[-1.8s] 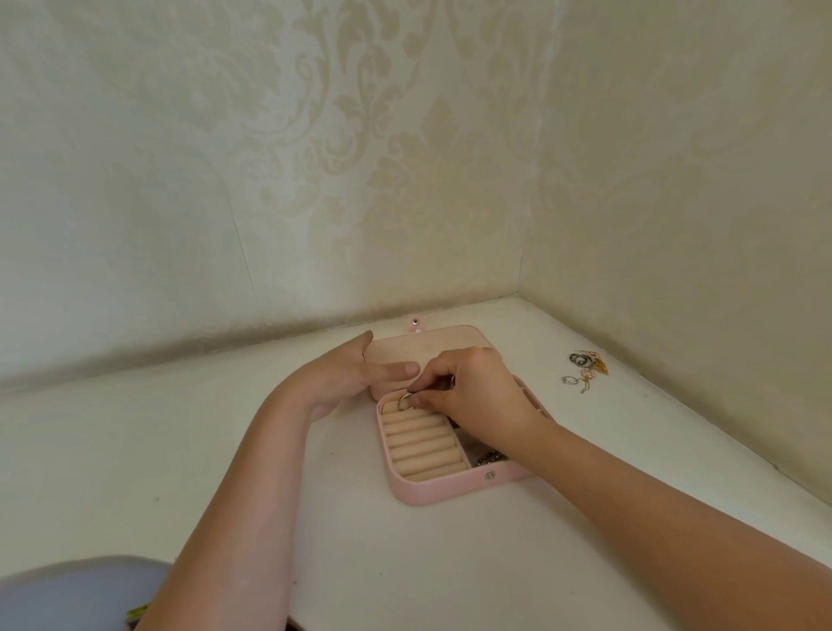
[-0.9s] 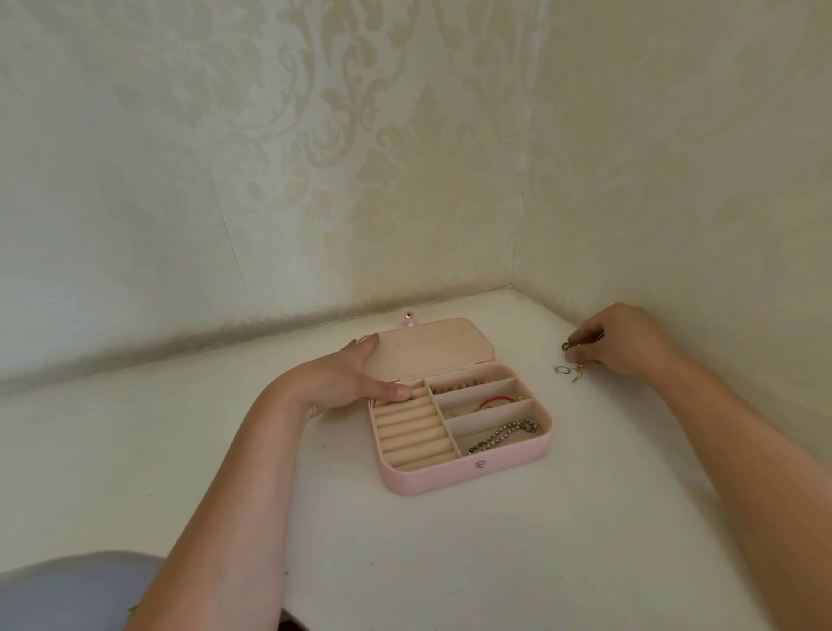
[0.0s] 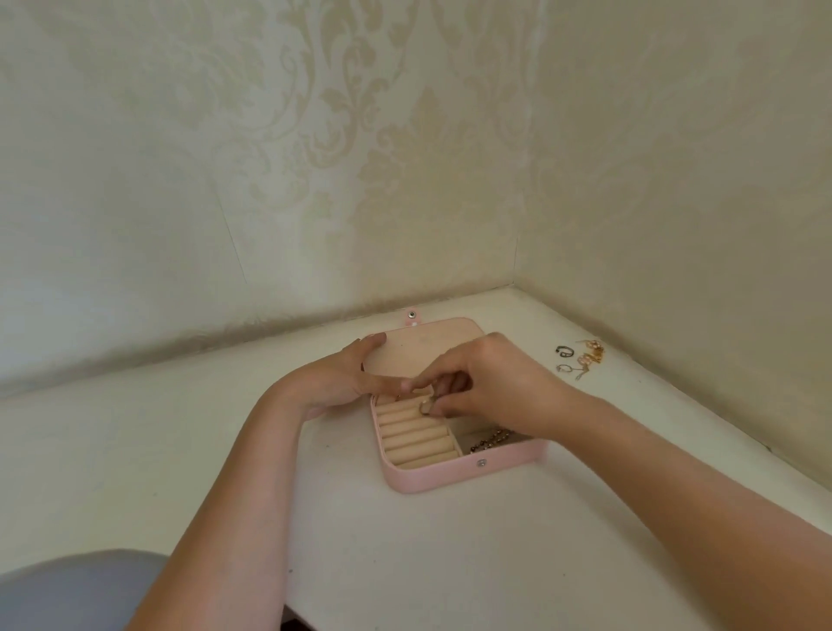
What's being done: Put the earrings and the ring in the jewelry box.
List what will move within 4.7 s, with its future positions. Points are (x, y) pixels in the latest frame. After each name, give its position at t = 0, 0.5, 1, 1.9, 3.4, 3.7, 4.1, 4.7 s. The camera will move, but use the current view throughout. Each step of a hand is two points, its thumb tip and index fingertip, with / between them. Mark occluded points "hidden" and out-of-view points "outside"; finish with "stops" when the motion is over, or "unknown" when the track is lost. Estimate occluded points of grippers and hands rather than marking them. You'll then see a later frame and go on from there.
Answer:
silver ring with a stone: (426, 407) (401, 414) (405, 416) stops
dark open ring: (564, 351) (564, 351) (564, 351) hidden (414, 430) (411, 434) (410, 440) hidden
left hand: (414, 390)/(390, 340) (409, 392)/(390, 338) (409, 389)/(389, 340) (412, 394)/(391, 340) (417, 395)/(390, 340) (410, 393)/(390, 340) (417, 378)/(392, 337) (432, 481)/(421, 358)
right hand: (429, 413)/(414, 391) (403, 409)/(397, 402) (412, 407)/(395, 401) (564, 343)/(557, 339) (408, 421)/(394, 422) (409, 416)/(397, 418) (414, 438)/(406, 434) (429, 439)/(409, 473)

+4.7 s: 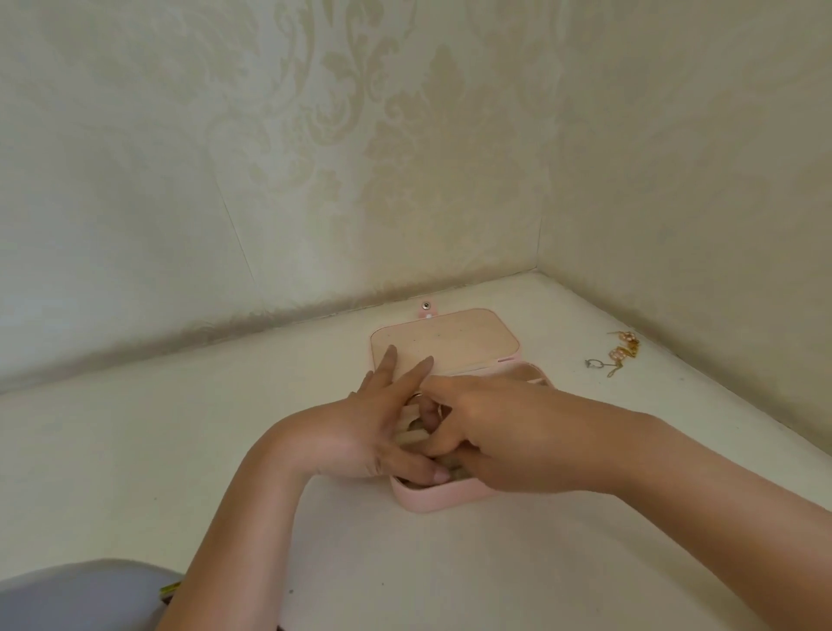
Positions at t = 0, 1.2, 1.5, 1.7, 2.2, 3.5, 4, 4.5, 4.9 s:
delicate silver ring: (594, 364) hidden hidden hidden (504, 340) (431, 464) (436, 470) stops
left hand: (447, 493)/(436, 353) (450, 428)/(435, 351) (402, 362)/(414, 345) (393, 355)/(408, 347) (414, 363)/(409, 347) (413, 368)/(406, 347) (412, 368)/(405, 347) (408, 366)/(403, 346) (403, 365)/(401, 350)
right hand: (444, 446)/(422, 483) (591, 373)/(588, 355) (586, 374)/(591, 363) (588, 368)/(583, 360) (506, 349)/(497, 339) (431, 462)/(421, 452) (432, 465)/(421, 467) (501, 382)/(459, 402) (634, 353)/(597, 328)

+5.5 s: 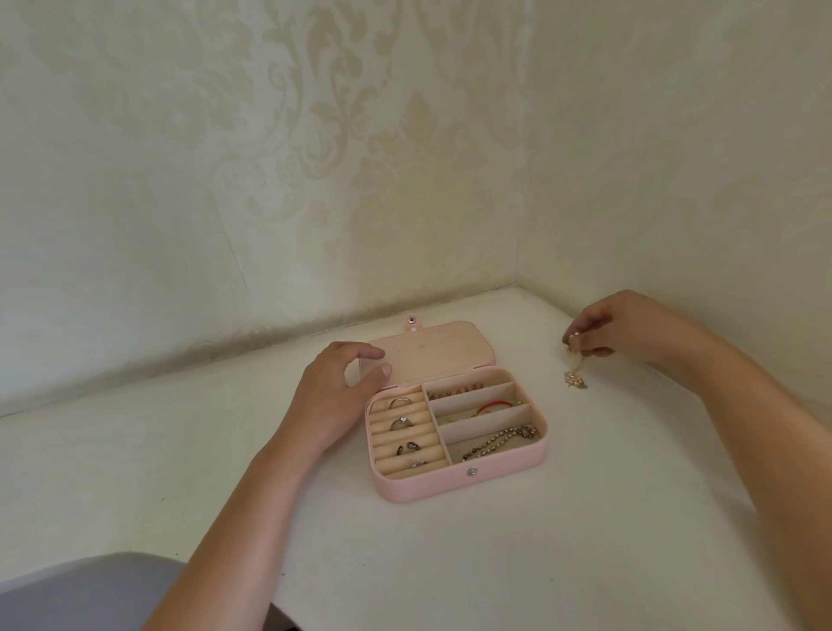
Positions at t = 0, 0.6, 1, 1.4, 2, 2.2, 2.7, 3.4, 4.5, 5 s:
pink jewelry box with earring flap: (447, 410) (447, 410) (445, 408) (447, 408) (447, 404) (445, 393) (444, 391) (434, 391) (431, 390) (421, 391)
pearl wreath dangle earring: (575, 349) (521, 318) (502, 315) (491, 316) (503, 342) (510, 336) (496, 343) hidden hidden (391, 327)
left hand: (384, 363)/(386, 351) (399, 342)/(387, 331) (423, 338)/(412, 326) (417, 328)/(420, 328) (409, 306)/(407, 316) (407, 278)/(404, 289) (394, 310)/(399, 313) (394, 311)/(397, 308) (390, 318)/(403, 306) (390, 320)/(388, 317)
right hand: (573, 346)/(566, 347) (519, 314)/(515, 313) (504, 317)/(497, 309) (495, 315)/(483, 305) (487, 329)/(497, 319) (489, 318)/(487, 300) (469, 314)/(461, 299) (452, 313)/(431, 312) (432, 298)/(410, 283) (393, 312)/(399, 315)

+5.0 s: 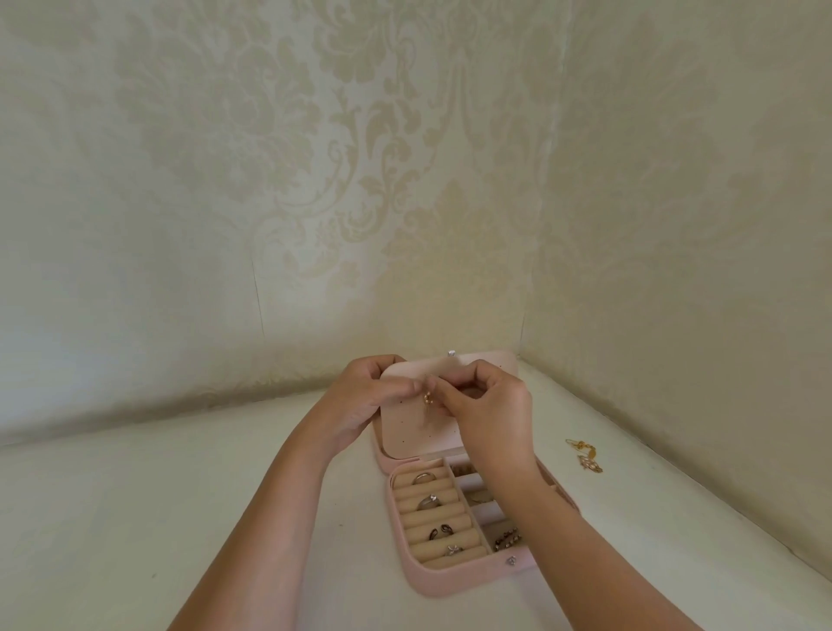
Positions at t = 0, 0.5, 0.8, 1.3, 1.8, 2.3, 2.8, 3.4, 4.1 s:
pearl wreath dangle earring: (588, 463) (588, 463) (588, 463) hidden hidden hidden (560, 460) stops
left hand: (425, 390)/(421, 387) (430, 387)/(421, 391) (439, 390)/(423, 389) (429, 379)/(424, 375) (422, 372)/(418, 384) (450, 388)/(427, 386) (449, 375)/(415, 386) (442, 378)/(427, 384) (444, 380)/(429, 384)
right hand: (428, 381)/(435, 386) (428, 383)/(430, 392) (431, 389)/(423, 383) (484, 377)/(474, 366) (581, 466)/(581, 451) (575, 468)/(574, 460) (572, 455)/(564, 453) (557, 444)/(571, 443) (556, 448)/(551, 449)

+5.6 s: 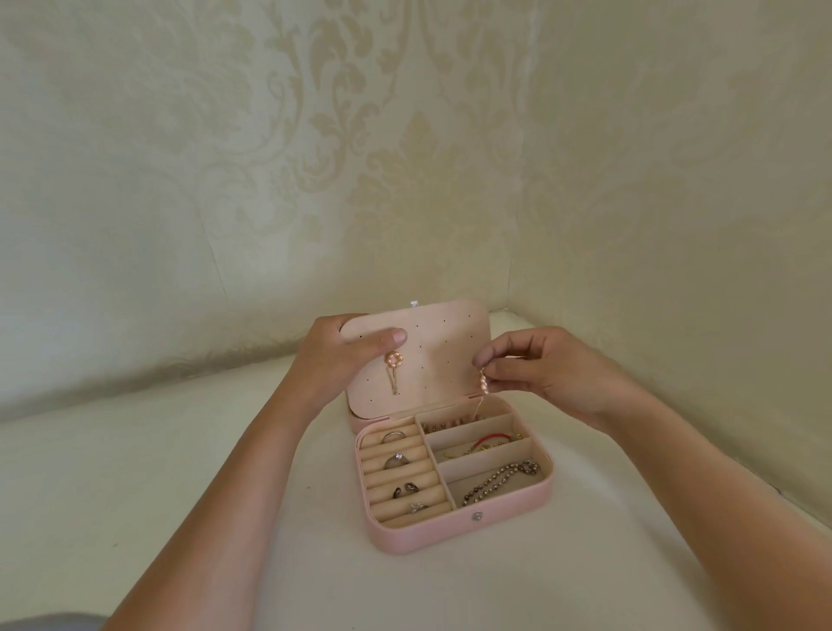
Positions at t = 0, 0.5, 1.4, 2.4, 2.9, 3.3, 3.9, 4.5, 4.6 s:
pearl wreath dangle earring: (484, 384) (428, 371) (406, 371) (406, 371) (411, 370) (412, 369) (412, 370) (421, 367) (421, 363)
left hand: (403, 333)/(395, 341) (420, 349)/(410, 345) (432, 359)/(428, 334) (436, 361)/(428, 335) (434, 363)/(431, 331) (435, 360)/(430, 333) (434, 359)/(431, 336) (436, 352)/(435, 337) (436, 351)/(431, 337)
right hand: (485, 372)/(477, 368) (439, 351)/(426, 345) (436, 340)/(440, 345) (436, 338)/(438, 346) (438, 339)/(438, 348) (437, 336)/(437, 347) (435, 339)/(432, 344) (448, 338)/(431, 332) (484, 319)/(468, 311)

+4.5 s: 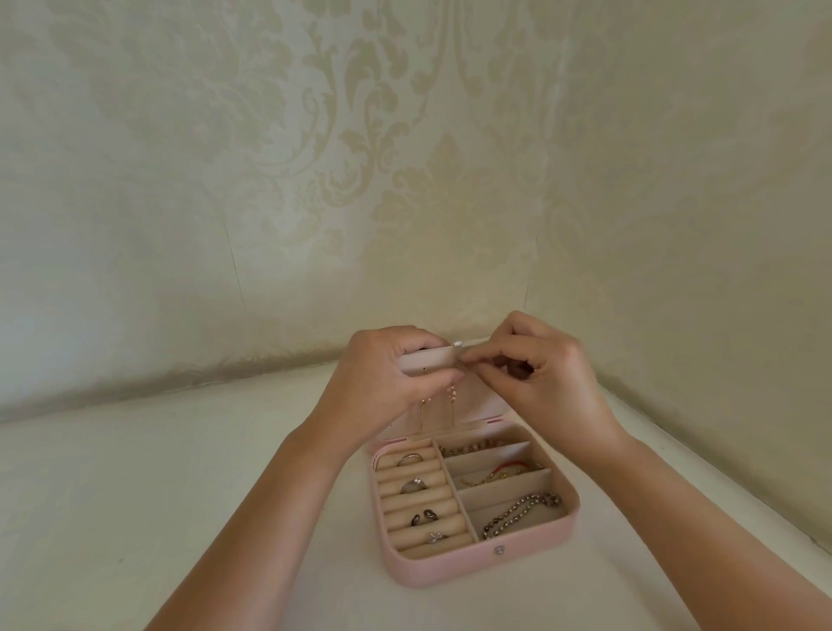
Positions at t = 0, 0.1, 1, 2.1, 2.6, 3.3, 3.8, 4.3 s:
gold drop earring: hidden hidden (573, 419) (497, 379) (480, 385) (475, 389) (480, 390) (482, 397)
left hand: (461, 376)/(462, 360) (460, 374)/(458, 360) (453, 359)/(449, 359) (452, 359)/(451, 359) (450, 347)/(449, 360) (449, 344)/(452, 360) (453, 347)/(444, 375) (458, 350)/(458, 373)
right hand: (473, 361)/(457, 354) (510, 343)/(497, 336) (577, 425)/(580, 427) (498, 364)/(501, 360) (490, 358)/(493, 367) (479, 357)/(481, 372) (475, 371)/(485, 359) (484, 376)/(481, 349)

